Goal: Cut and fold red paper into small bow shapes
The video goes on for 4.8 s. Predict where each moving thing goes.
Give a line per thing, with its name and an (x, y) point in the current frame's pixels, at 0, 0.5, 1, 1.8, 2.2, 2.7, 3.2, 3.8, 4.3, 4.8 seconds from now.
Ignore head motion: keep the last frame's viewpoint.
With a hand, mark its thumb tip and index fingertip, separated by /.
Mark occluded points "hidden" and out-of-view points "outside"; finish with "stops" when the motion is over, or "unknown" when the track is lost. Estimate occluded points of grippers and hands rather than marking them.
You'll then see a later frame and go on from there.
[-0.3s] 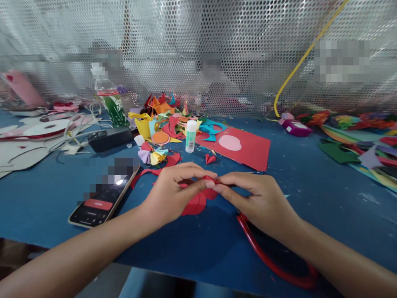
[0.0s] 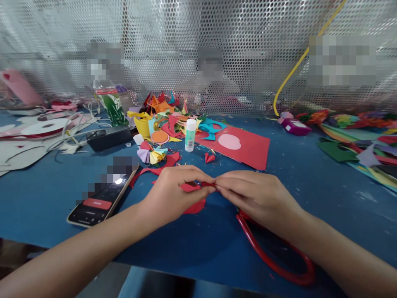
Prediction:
red paper circle: (210, 185) (214, 179) (211, 176) (220, 174) hidden hidden hidden hidden hidden hidden
red paper circle: (193, 203) (193, 203) (193, 203) (187, 198) (198, 178) (207, 174) (211, 175) (211, 178) (209, 183) (209, 177)
left hand: (212, 187)/(217, 185) (205, 175)/(217, 173) (204, 172)/(207, 164) (184, 179)/(186, 183) (195, 166)/(192, 171) (217, 190)/(215, 175) (209, 182)/(214, 177) (207, 185)/(212, 180) (208, 190)/(210, 177) (201, 185)/(210, 166)
right hand: (220, 186)/(212, 190) (222, 176)/(212, 180) (213, 181)/(208, 169) (229, 174)/(220, 173) (215, 190)/(204, 186) (217, 179)/(217, 180) (216, 178)/(219, 173) (216, 178)/(218, 176) (208, 194)/(211, 173) (219, 172)/(215, 164)

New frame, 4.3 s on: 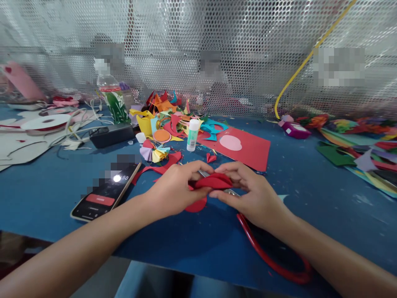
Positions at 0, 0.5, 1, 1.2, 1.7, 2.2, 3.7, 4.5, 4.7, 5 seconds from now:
left hand: (211, 189)/(213, 177) (204, 184)/(212, 165) (213, 167)/(215, 180) (214, 171)/(220, 175) (212, 170)/(213, 185) (211, 173)/(216, 176) (218, 189)/(214, 188) (220, 186)/(215, 192) (220, 187)/(216, 195) (219, 196)/(207, 206)
right hand: (211, 193)/(214, 173) (222, 171)/(218, 164) (220, 180)/(211, 171) (222, 179)/(212, 168) (224, 180)/(212, 163) (230, 180)/(222, 181) (219, 179)/(220, 174) (220, 178)/(222, 180) (220, 178)/(221, 181) (218, 183)/(218, 189)

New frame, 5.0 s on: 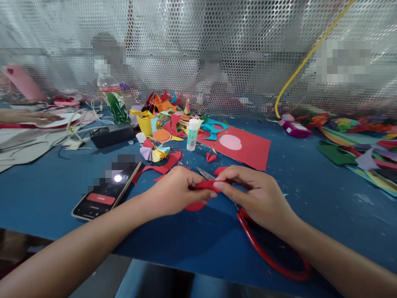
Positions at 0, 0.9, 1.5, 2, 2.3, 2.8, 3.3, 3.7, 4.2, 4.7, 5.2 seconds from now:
red paper circle: (208, 185) (212, 177) (216, 175) (214, 176) (213, 176) (211, 167) (212, 188) (214, 187) (212, 189) stops
left hand: (218, 195)/(207, 204) (211, 187)/(212, 198) (210, 167)/(224, 180) (211, 166)/(224, 183) (206, 179)/(215, 182) (207, 167)/(198, 158) (212, 180)/(214, 177) (212, 170)/(212, 173) (214, 183)/(214, 180) (212, 181)/(212, 187) (210, 177)/(212, 187)
right hand: (217, 182)/(217, 188) (224, 174)/(210, 162) (227, 173)/(215, 156) (227, 177)/(213, 159) (229, 178)/(219, 182) (230, 174)/(223, 176) (219, 182)/(217, 166) (223, 177)/(215, 172) (218, 186)/(212, 181) (218, 181)/(213, 180) (218, 180)/(213, 180)

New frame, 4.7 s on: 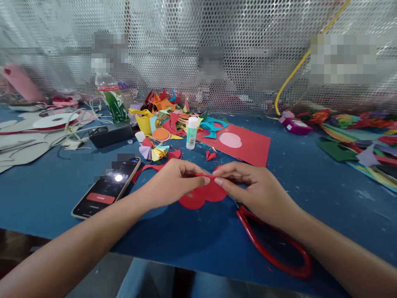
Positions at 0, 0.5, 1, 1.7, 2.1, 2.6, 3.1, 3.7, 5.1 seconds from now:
red paper circle: (211, 188) (210, 188) (211, 189) (212, 189) (210, 188) (210, 186) (207, 184) (211, 184) (210, 175)
left hand: (212, 179)/(211, 185) (209, 175)/(211, 185) (212, 175)/(210, 188) (213, 180)/(212, 185) (210, 182)/(215, 182) (210, 182)/(215, 182) (208, 184)/(216, 187) (207, 172)/(214, 160) (208, 180)/(217, 166)
right hand: (218, 179)/(212, 178) (218, 178)/(212, 178) (216, 178)/(212, 184) (217, 178)/(215, 187) (215, 180)/(214, 187) (216, 181)/(213, 186) (218, 185)/(211, 188) (220, 176)/(211, 157) (222, 179)/(222, 183)

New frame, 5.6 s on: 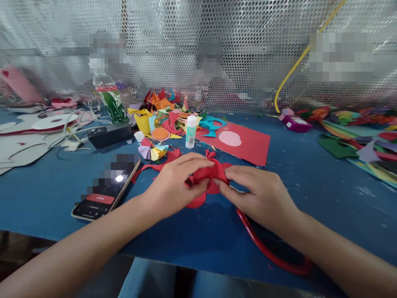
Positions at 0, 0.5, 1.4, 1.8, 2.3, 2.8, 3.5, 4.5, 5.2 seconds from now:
red paper circle: (210, 175) (211, 188) (209, 179) (207, 180) (209, 178) (211, 182) (215, 183) (221, 171) hidden
red paper circle: (195, 199) (195, 199) (195, 199) (195, 199) (195, 199) (195, 199) (195, 199) (191, 192) (207, 172)
left hand: (208, 179)/(215, 166) (205, 183)/(213, 178) (211, 175)/(212, 175) (211, 172)/(213, 174) (220, 179)/(219, 172) (214, 174)/(218, 175) (214, 181)/(217, 179) (192, 184)/(195, 180) (208, 164)/(211, 170)
right hand: (222, 178)/(221, 185) (219, 181)/(217, 163) (224, 171)/(215, 179) (212, 181)/(205, 179) (215, 179)/(216, 188) (216, 178)/(209, 179) (217, 180)/(211, 184) (232, 164)/(223, 165) (219, 181)/(214, 182)

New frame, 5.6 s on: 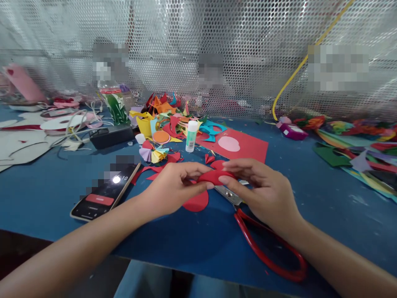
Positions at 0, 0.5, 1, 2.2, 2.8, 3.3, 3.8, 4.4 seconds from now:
red paper circle: (215, 177) (215, 178) (204, 192) (211, 173) (211, 177) (209, 183) (217, 178) (217, 180)
left hand: (214, 185)/(221, 178) (212, 187)/(219, 180) (210, 197)/(221, 187) (204, 183)/(213, 164) (206, 165)/(213, 163) (210, 184)/(213, 169) (211, 174)/(210, 184) (217, 190)/(213, 193)
right hand: (221, 176)/(222, 168) (221, 176)/(219, 174) (217, 191)/(210, 192) (221, 173)/(211, 162) (228, 176)/(218, 177) (218, 189)/(212, 188) (217, 186)/(226, 189) (217, 180)/(217, 181)

